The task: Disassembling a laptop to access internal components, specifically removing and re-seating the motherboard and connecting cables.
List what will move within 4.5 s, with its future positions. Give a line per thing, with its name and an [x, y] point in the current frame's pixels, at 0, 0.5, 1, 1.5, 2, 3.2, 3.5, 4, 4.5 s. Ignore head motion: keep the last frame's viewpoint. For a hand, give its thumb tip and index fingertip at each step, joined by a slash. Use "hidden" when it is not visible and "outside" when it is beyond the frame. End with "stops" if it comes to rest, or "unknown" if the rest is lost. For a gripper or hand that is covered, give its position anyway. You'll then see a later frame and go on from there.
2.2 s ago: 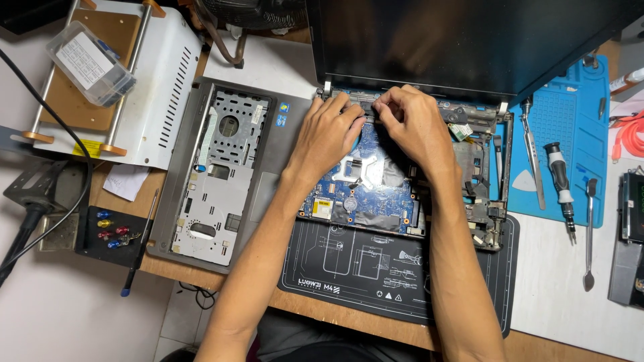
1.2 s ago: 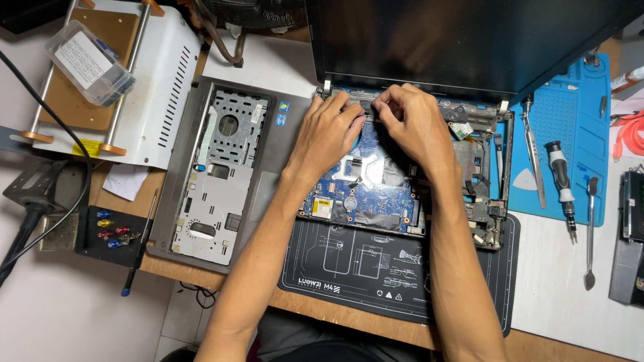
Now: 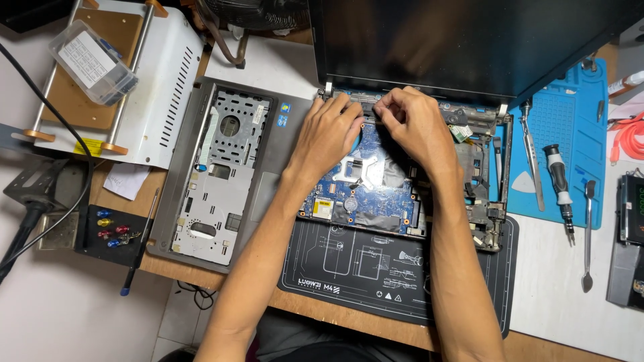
right hand: [380, 112]/[381, 113] [386, 121]/[382, 121] [387, 120]/[382, 119] [381, 120]/[375, 118] [385, 118]/[380, 118] [371, 119]/[366, 121] [376, 117]/[371, 116] [386, 113]/[377, 98] [382, 116]/[380, 113]

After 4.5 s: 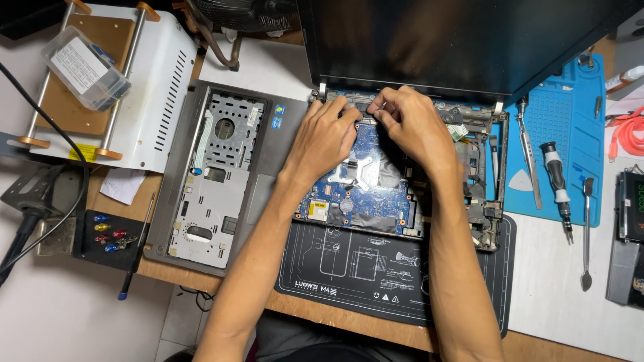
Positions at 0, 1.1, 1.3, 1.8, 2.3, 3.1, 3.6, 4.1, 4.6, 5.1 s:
left hand: [350, 121]/[355, 124] [350, 121]/[356, 122] [350, 121]/[357, 122] [350, 121]/[357, 121] [351, 121]/[358, 120] [351, 121]/[357, 121] [350, 121]/[357, 121] [353, 122]/[364, 114] [354, 125]/[363, 122] [367, 132]/[377, 116]
right hand: [376, 116]/[374, 113] [374, 116]/[376, 115] [374, 115]/[376, 115] [374, 114]/[376, 115] [374, 114]/[377, 115] [379, 106]/[377, 101] [396, 88]/[392, 83] [405, 102]/[403, 101] [406, 108]/[402, 103] [420, 112]/[422, 118]

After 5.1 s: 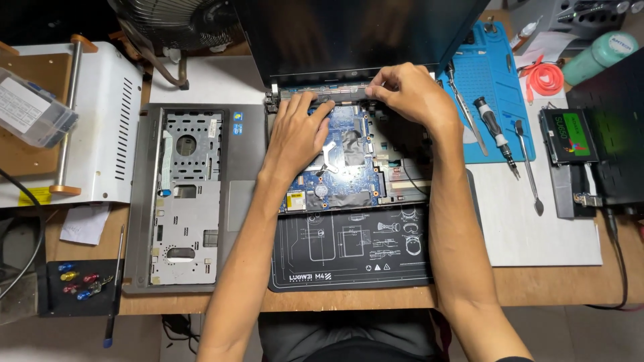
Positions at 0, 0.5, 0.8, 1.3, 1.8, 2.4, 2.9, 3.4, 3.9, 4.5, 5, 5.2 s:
small green and white wireless card: [404, 103] [404, 103] [404, 103] [403, 103] [400, 97] [309, 171] [295, 182] [296, 178] [294, 179] [295, 180] stops
left hand: [326, 120]/[332, 103] [265, 85]/[266, 78] [277, 89]/[257, 70] [292, 93]/[267, 56] [296, 95]/[295, 76] [268, 185]/[278, 173] [274, 199]/[285, 183] [276, 199]/[289, 186] [273, 200]/[289, 187] [268, 201]/[288, 186] [268, 201]/[280, 181] [269, 201]/[282, 182]
right hand: [368, 91]/[371, 97] [449, 53]/[447, 61] [448, 67]/[445, 74] [395, 116]/[411, 99] [393, 114]/[403, 92] [319, 180]/[316, 174] [303, 187]/[298, 183] [304, 187]/[297, 184] [307, 188]/[299, 184] [306, 189]/[297, 180] [306, 190]/[298, 181] [316, 181]/[305, 179]

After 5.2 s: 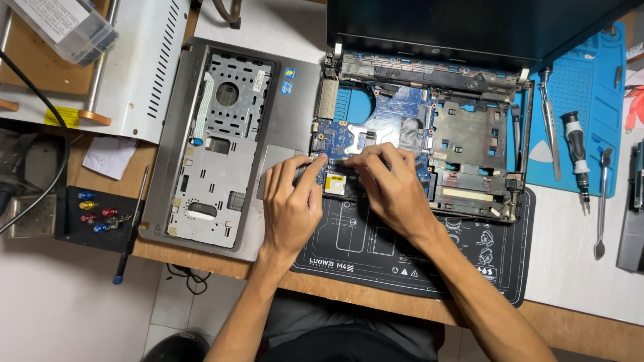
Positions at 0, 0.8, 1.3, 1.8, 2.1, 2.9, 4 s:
silver and black patterned precision screwdriver: [545, 73] [545, 73] [545, 73] [545, 73] [545, 73] [554, 73] [508, 140]
left hand: [305, 177]/[324, 160] [307, 177]/[330, 164] [309, 177]/[330, 166] [312, 179]/[329, 166] [352, 179]/[359, 162] [429, 189]/[439, 171] [419, 184]/[425, 171]
right hand: [360, 168]/[351, 163] [350, 164]/[341, 157] [346, 169]/[341, 160] [348, 172]/[341, 163] [380, 160]/[375, 156] [548, 84]/[561, 72] [498, 141]/[490, 126]

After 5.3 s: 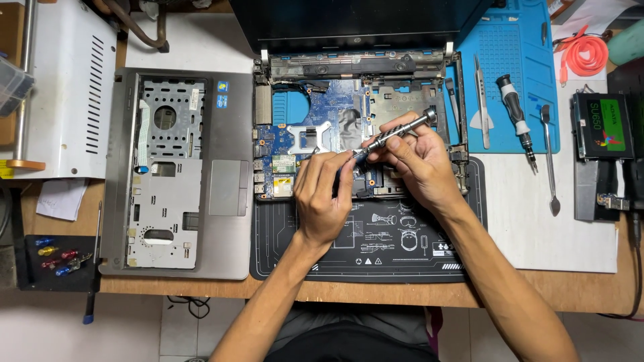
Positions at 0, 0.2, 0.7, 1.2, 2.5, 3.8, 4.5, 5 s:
HP laptop screen lid: [357, 23] [357, 23] [357, 23] outside [379, 94] [382, 87] stops
silver and black patterned precision screwdriver: [399, 132] [400, 136] [420, 118] hidden [439, 196] [383, 183] stops
left hand: [350, 160]/[353, 154] [351, 161]/[355, 156] [354, 162]/[356, 160] [345, 164]/[346, 160] outside [334, 210]/[336, 204] [331, 204]/[334, 199] [332, 203]/[336, 198]
right hand: [389, 138]/[382, 128] [390, 137]/[385, 133] [423, 117]/[412, 106] outside [421, 160]/[446, 139] [402, 180]/[395, 170] stops

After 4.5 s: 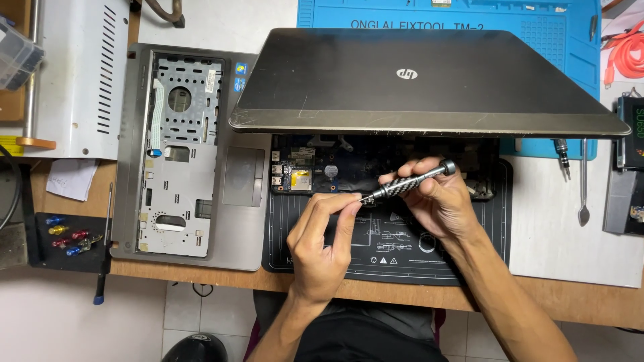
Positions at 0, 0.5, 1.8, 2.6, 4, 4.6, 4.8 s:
left hand: [353, 204]/[357, 200] [355, 203]/[359, 199] [341, 213]/[346, 213] [346, 214]/[346, 213] [359, 204]/[359, 202] stops
right hand: [423, 186]/[418, 170] [427, 184]/[418, 169] [419, 173]/[414, 163] [423, 169]/[416, 160] [435, 165]/[415, 160] stops

